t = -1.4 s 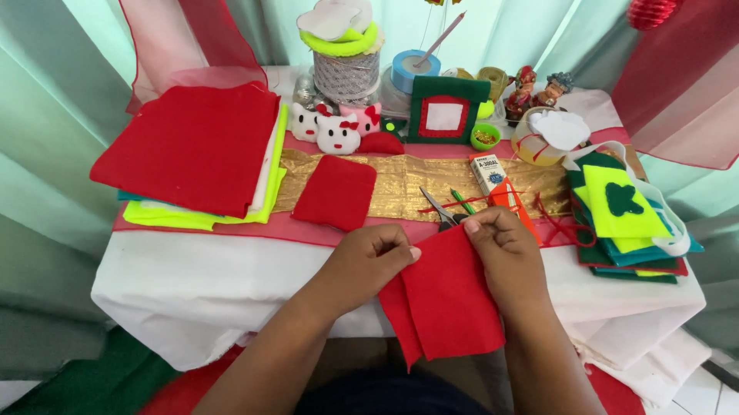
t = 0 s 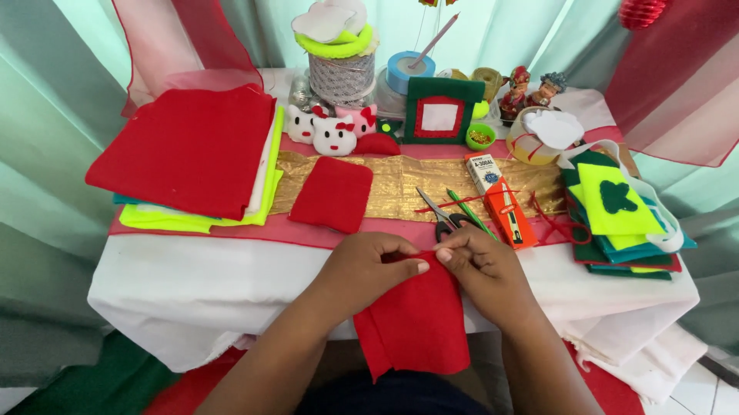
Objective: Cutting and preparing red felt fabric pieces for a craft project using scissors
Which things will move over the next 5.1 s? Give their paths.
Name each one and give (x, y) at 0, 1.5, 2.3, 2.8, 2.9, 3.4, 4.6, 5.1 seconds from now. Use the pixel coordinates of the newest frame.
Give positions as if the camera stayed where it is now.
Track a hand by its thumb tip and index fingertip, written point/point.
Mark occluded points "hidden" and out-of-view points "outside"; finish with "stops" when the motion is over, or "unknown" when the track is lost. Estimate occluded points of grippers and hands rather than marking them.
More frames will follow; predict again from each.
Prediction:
folded red felt piece: (413, 317) (405, 308) (403, 299) (396, 289) (386, 279) (368, 216) stops
sewing needle: hidden hidden (528, 35) (682, 65) (612, 146) hidden (434, 223) hidden
length of white thread: hidden hidden hidden hidden hidden hidden (476, 232) (454, 264)
left hand: (423, 265)/(422, 259) (407, 246)/(404, 269) (402, 240)/(405, 254) (399, 224)/(399, 225) (395, 213)/(395, 214) (468, 231)/(468, 204) (426, 220)/(434, 218) (446, 244)/(458, 241)
right hand: (440, 247)/(437, 246) (526, 53)/(521, 58) (546, 27)/(538, 29) (678, 99)/(704, 91) (635, 138)/(644, 112) (475, 230)/(469, 231) (516, 237)/(519, 241) (467, 255)/(458, 250)

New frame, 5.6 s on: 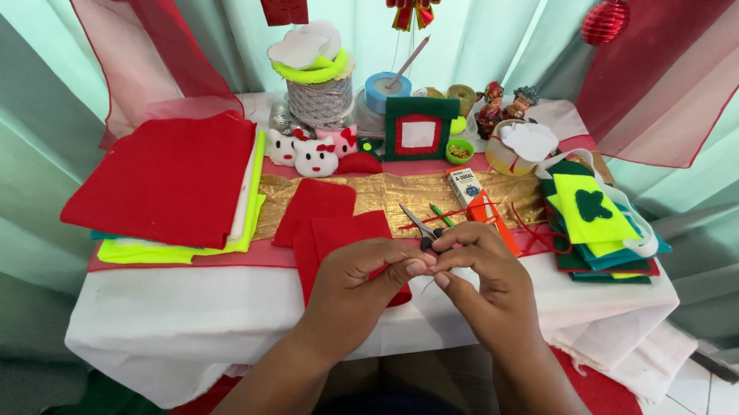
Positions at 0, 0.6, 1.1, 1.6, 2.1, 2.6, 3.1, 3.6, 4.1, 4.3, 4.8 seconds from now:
orange craft knife package: (478, 204) (478, 204) (478, 204) (478, 204) (478, 204) (478, 204) (512, 186) (561, 132) (561, 146) stops
black-handled scissors: (427, 233) (427, 233) (427, 233) (427, 233) (427, 233) (427, 233) (427, 233) (427, 233) (456, 224) (506, 225) (428, 240)
green pen: (443, 217) (443, 217) (443, 217) (443, 217) (443, 217) (443, 217) (443, 217) (443, 217) (464, 216) (497, 213) (537, 220)
sewing needle: hidden hidden (403, 251) (376, 238) hidden hidden hidden hidden hidden hidden hidden
length of white thread: (427, 282) (428, 288) (436, 273) (488, 237) (526, 226) hidden hidden hidden hidden hidden hidden
left hand: (421, 263)/(433, 263) (422, 267)/(434, 265) (414, 261)/(425, 264) (364, 231)/(374, 226) (380, 240)/(385, 243) (389, 248)/(394, 245) (391, 252)/(392, 269) (393, 254)/(386, 277) (394, 252)/(398, 256) (394, 253)/(398, 259) (386, 245)/(391, 256)
right hand: (436, 274)/(431, 270) (434, 278)/(429, 275) (445, 277)/(443, 283) (605, 235)/(603, 227) (669, 222)/(661, 216) (647, 202)/(655, 204) (531, 217)/(540, 205) (571, 152)/(581, 144) (440, 245)/(467, 227) (491, 242)/(515, 230) (435, 243)/(427, 226)

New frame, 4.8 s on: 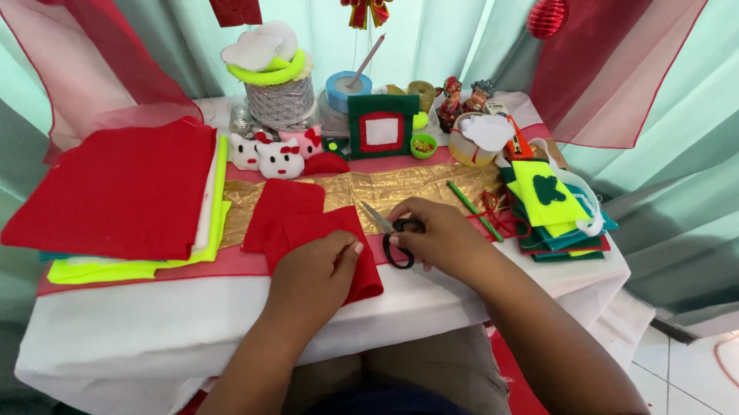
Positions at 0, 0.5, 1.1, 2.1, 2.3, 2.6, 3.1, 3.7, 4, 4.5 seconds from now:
black-handled scissors: (393, 234) (418, 200) (332, 204) stops
green pen: (476, 212) (476, 212) (476, 212) (476, 212) (476, 212) (476, 212) (488, 204) (575, 174) (412, 159) (385, 174)
thin red felt scraps: (497, 211) (497, 211) (497, 211) (497, 211) (497, 211) (497, 211) (497, 211) (497, 211) (496, 220) (495, 230)
left hand: (352, 242)/(359, 252) (353, 243)/(360, 260) (356, 246)/(357, 267) (355, 245)/(357, 263) (357, 245)/(358, 265) (356, 251)/(354, 271) (355, 251)/(353, 271) (354, 251)/(353, 268) (355, 253)/(353, 273) (356, 254)/(353, 275)
right hand: (401, 236)/(393, 221) (427, 203)/(418, 188) (391, 293)/(405, 238) (416, 226)/(427, 194) (394, 236)/(402, 200) (458, 224)/(477, 204) (496, 227)/(504, 233) (562, 184)/(564, 176) (434, 156)/(439, 154) (483, 185)/(469, 193)

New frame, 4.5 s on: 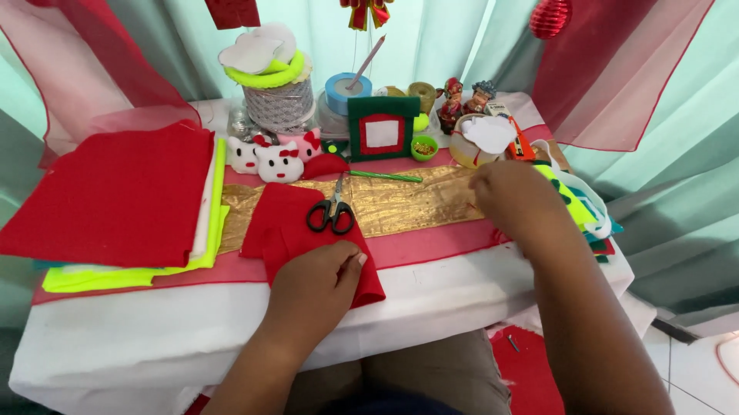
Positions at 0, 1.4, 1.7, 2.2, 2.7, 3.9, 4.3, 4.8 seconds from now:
white thread spool: hidden hidden hidden hidden hidden hidden (517, 77) (371, 271)
thin red felt scraps: (499, 234) hidden (502, 215) stops
left hand: (358, 259)/(355, 281) (359, 259)/(354, 281) (358, 259)/(357, 278) (357, 259)/(355, 280) (358, 256)/(359, 269) (357, 259)/(356, 277) (360, 259)/(361, 275) (380, 292)/(388, 292)
right hand: (486, 188)/(472, 195) (483, 216)/(467, 203) (491, 240)/(469, 225) (500, 146)/(498, 141) (485, 145)/(484, 141) (461, 123)/(505, 119) (524, 81)/(526, 93) (381, 267)/(385, 275)

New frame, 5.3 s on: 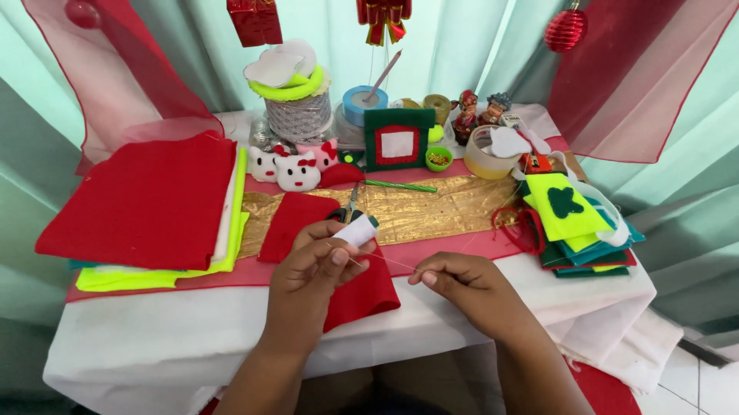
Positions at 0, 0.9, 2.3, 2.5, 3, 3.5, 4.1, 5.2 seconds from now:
white thread spool: (356, 232) (369, 246) (410, 240) (417, 242) (412, 250) (406, 259) stops
sewing needle: (353, 261) hidden hidden hidden hidden (410, 280) (424, 294) hidden
left hand: (344, 255)/(358, 249) (350, 250)/(363, 252) (403, 250)/(408, 251) (421, 255)/(420, 259) (435, 283)/(443, 292) (405, 264)/(418, 268) (424, 277)/(425, 290) (415, 280)/(425, 287)
right hand: (423, 272)/(412, 281) (395, 274)/(396, 286) (450, 255)/(449, 270) (482, 250)/(482, 263) (434, 266)/(437, 278) (477, 202)/(475, 196) (423, 246)/(414, 243) (441, 227)/(434, 222)

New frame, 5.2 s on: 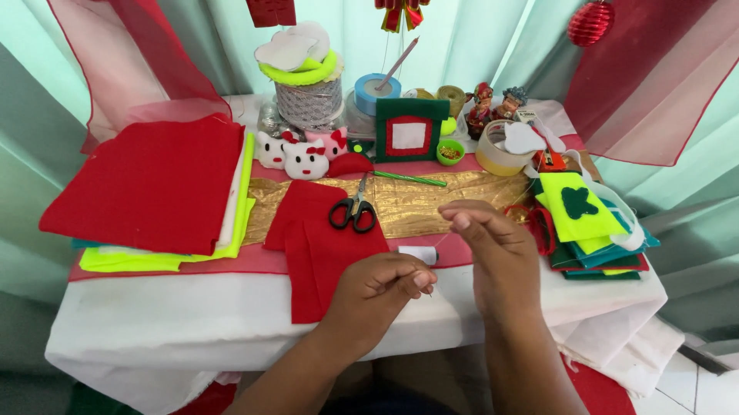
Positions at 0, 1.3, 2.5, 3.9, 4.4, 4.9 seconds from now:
left hand: (425, 275)/(434, 282) (432, 283)/(438, 286) (401, 249)/(414, 247) (405, 251)/(412, 259) (406, 256)/(412, 259) (410, 260)/(418, 253)
right hand: (453, 222)/(446, 216) (428, 257)/(421, 258) (422, 279)/(420, 288) (424, 272)/(419, 281) (424, 271)/(418, 278) (421, 263)/(415, 267)

